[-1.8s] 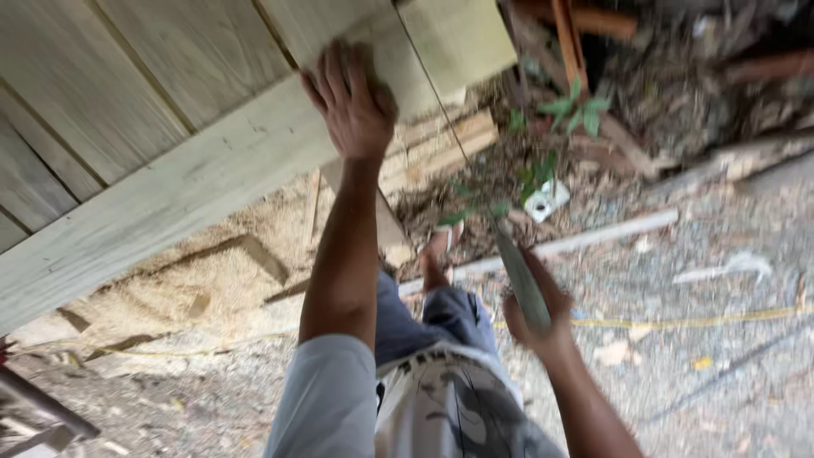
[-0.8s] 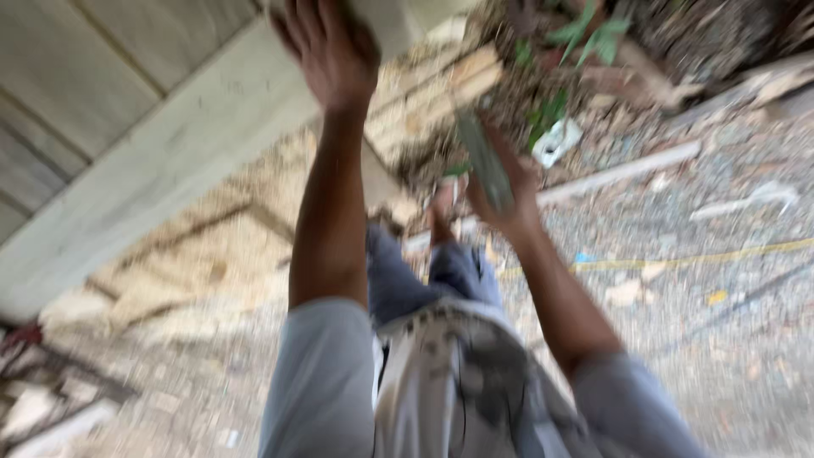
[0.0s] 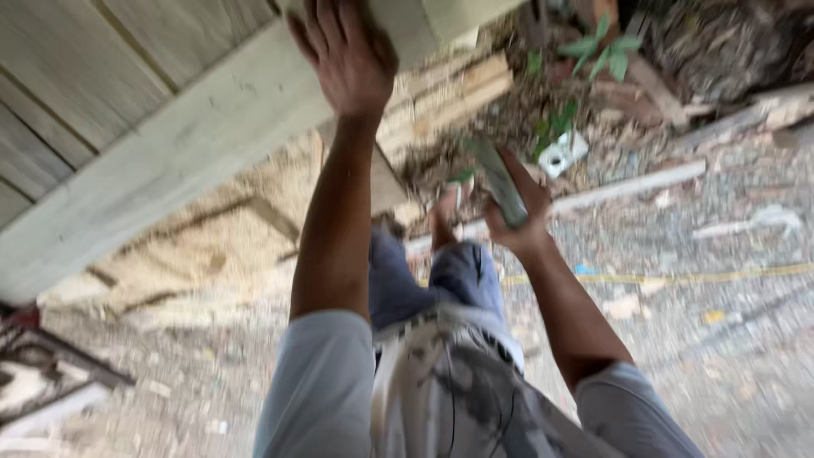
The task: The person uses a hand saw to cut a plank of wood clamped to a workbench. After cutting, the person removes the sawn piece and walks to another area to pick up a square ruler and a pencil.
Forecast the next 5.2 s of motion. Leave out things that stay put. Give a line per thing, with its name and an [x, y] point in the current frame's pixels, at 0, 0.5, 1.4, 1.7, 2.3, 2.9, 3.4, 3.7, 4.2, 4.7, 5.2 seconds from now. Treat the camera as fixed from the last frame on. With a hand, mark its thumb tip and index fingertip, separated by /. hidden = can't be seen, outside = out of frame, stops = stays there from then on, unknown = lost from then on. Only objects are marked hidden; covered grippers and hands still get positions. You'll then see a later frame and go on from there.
hand saw with grey-green handle: [455, 102] [467, 111] [486, 155] [490, 182] [493, 184] [476, 140] [494, 158] [444, 83] [433, 43] outside [477, 2]
left hand: [370, 39]/outside [372, 52]/[342, 6] [372, 29]/outside [373, 39]/outside [374, 40]/outside [374, 38]/outside [373, 26]/outside [372, 43]/outside [372, 44]/[347, 2] [375, 38]/outside [380, 51]/[342, 14]
right hand: [496, 203]/[510, 165] [495, 213]/[510, 170] [532, 297]/[550, 260] [543, 324]/[557, 280] [556, 349]/[575, 301] [522, 289]/[541, 238] [539, 291]/[553, 240] [478, 205]/[491, 155] [459, 183]/[479, 135] [445, 148]/[463, 85] [450, 136]/[471, 74]

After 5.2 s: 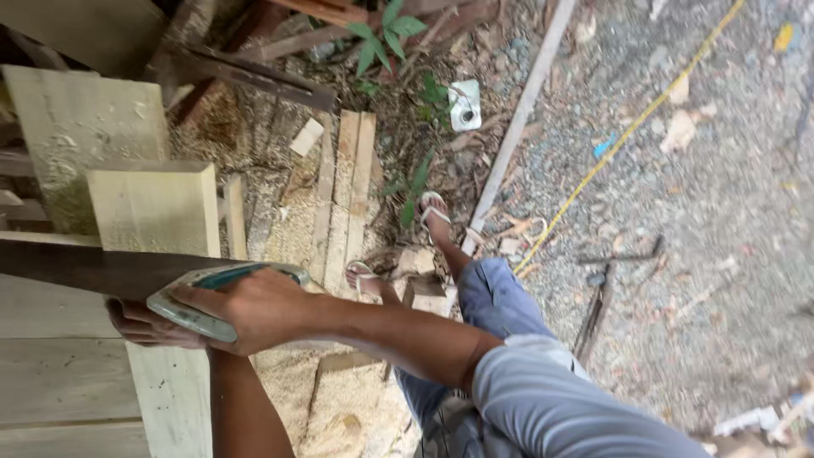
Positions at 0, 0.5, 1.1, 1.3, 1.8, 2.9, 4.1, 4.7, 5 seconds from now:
hand saw with grey-green handle: [95, 272] [212, 267] [208, 310] [199, 274] [247, 296] [196, 267] [119, 256] [40, 390] outside
left hand: [176, 278]/[130, 291] [154, 275]/[107, 272] [125, 281]/[72, 285] [150, 281]/[98, 286] [161, 277]/[114, 280] [143, 281]/[91, 283] [155, 283]/[105, 287] [166, 284]/[114, 284] [157, 293]/[98, 290]
right hand: [210, 329]/[170, 285] [347, 331]/[314, 294] [342, 349]/[294, 312] [339, 321]/[298, 290] [379, 330]/[339, 301] [335, 309]/[294, 278] [246, 302]/[195, 269] [236, 389]/[198, 378] [93, 424]/[96, 418]

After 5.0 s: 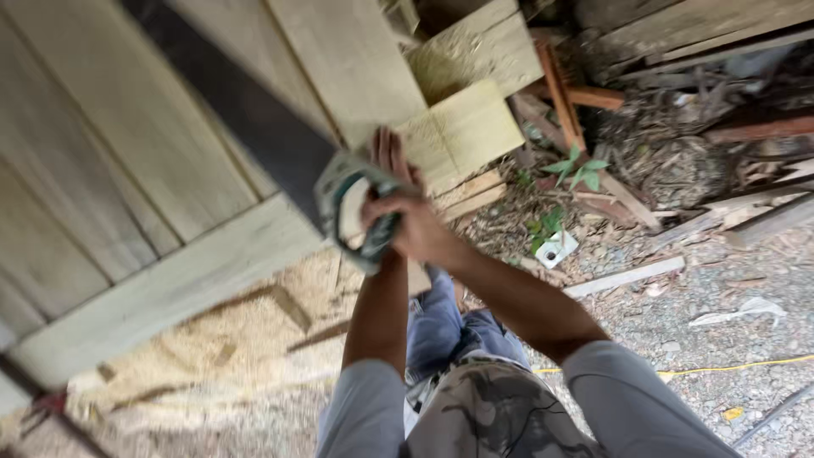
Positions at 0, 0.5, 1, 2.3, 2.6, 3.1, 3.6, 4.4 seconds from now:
hand saw with grey-green handle: [265, 134] [241, 165] [323, 166] stops
wooden plank door panel with pipe clamp: [140, 140] [140, 140] [140, 140] [128, 176] [139, 190] [122, 201] [143, 151] [207, 113]
left hand: [406, 182]/[394, 146] [402, 173]/[385, 140] [400, 175]/[384, 146] [398, 183]/[393, 187] [394, 182]/[398, 175] [380, 190]/[381, 178] [446, 171]/[450, 158] [469, 179]/[468, 168]
right hand: [375, 222]/[373, 220] [320, 199]/[335, 195] [464, 135]/[474, 117] [480, 107]/[475, 109] [472, 103]/[467, 107] [480, 108]/[475, 109] [538, 74]/[529, 75] [607, 46]/[599, 63]

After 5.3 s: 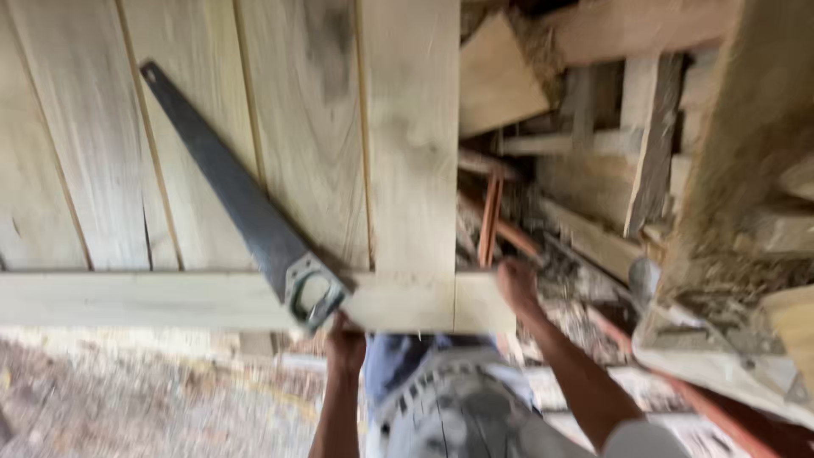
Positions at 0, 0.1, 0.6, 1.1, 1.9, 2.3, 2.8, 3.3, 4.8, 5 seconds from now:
hand saw with grey-green handle: [251, 207] [251, 207] [251, 207] [264, 178] [407, 281] [497, 374] [450, 367] [457, 393] [448, 244] [453, 387]
wooden plank door panel with pipe clamp: [140, 153] [154, 159] [132, 137] stops
left hand: [340, 297]/[346, 285] [344, 307]/[350, 296] [325, 342]/[332, 340] [273, 255]/[266, 258] [404, 428]/[395, 435] outside [423, 286]/[401, 257] [435, 282]/[409, 248] [428, 277]/[402, 248] [434, 272]/[410, 243]
right hand: [503, 254]/[499, 265] [508, 259]/[502, 269] [514, 256]/[517, 252] [458, 372]/[466, 366] outside outside outside outside [459, 364]/[480, 327] outside

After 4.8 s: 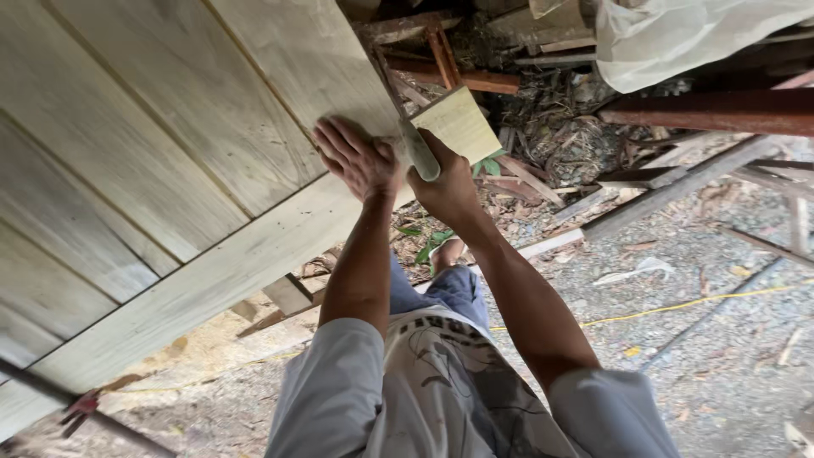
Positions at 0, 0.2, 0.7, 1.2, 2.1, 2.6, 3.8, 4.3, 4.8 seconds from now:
hand saw with grey-green handle: [397, 104] [466, 226] [438, 158] [405, 107] [454, 193] [474, 230] [471, 209] [489, 241] [477, 223]
right hand: [430, 188]/[432, 143] [512, 328]/[515, 273] [471, 250]/[476, 201] [435, 201]/[446, 158] [501, 301]/[501, 252] [522, 355]/[524, 302] [512, 322]/[518, 276] [530, 352]/[530, 297] [514, 322]/[515, 269]

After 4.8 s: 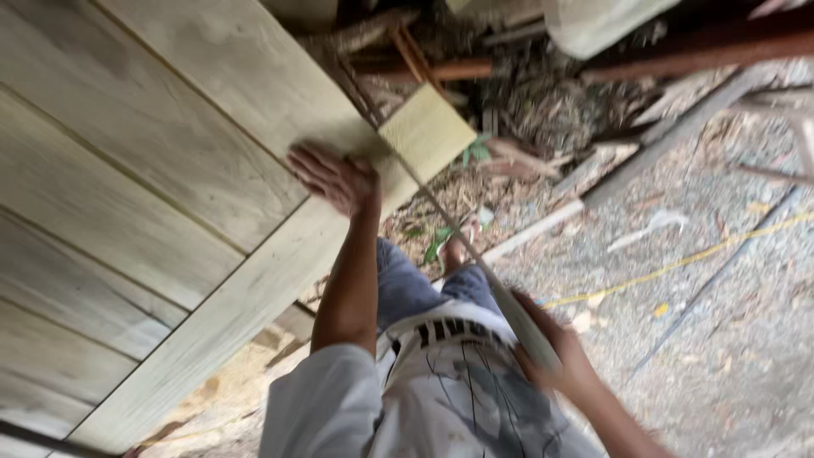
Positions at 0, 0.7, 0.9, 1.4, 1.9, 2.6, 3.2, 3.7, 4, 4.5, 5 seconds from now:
hand saw with grey-green handle: [452, 225] [454, 218] [362, 119] [397, 159] [439, 214] [380, 137] [368, 128] [406, 170] [439, 209] [378, 142] [366, 116]
right hand: [506, 320]/[497, 265] [528, 339]/[524, 287] [402, 193]/[402, 156] [457, 245]/[452, 198] [504, 317]/[495, 264] [430, 222]/[427, 178] [410, 207]/[410, 161] [455, 251]/[452, 203] [493, 305]/[487, 251] [431, 230]/[427, 187] [406, 195]/[408, 153]

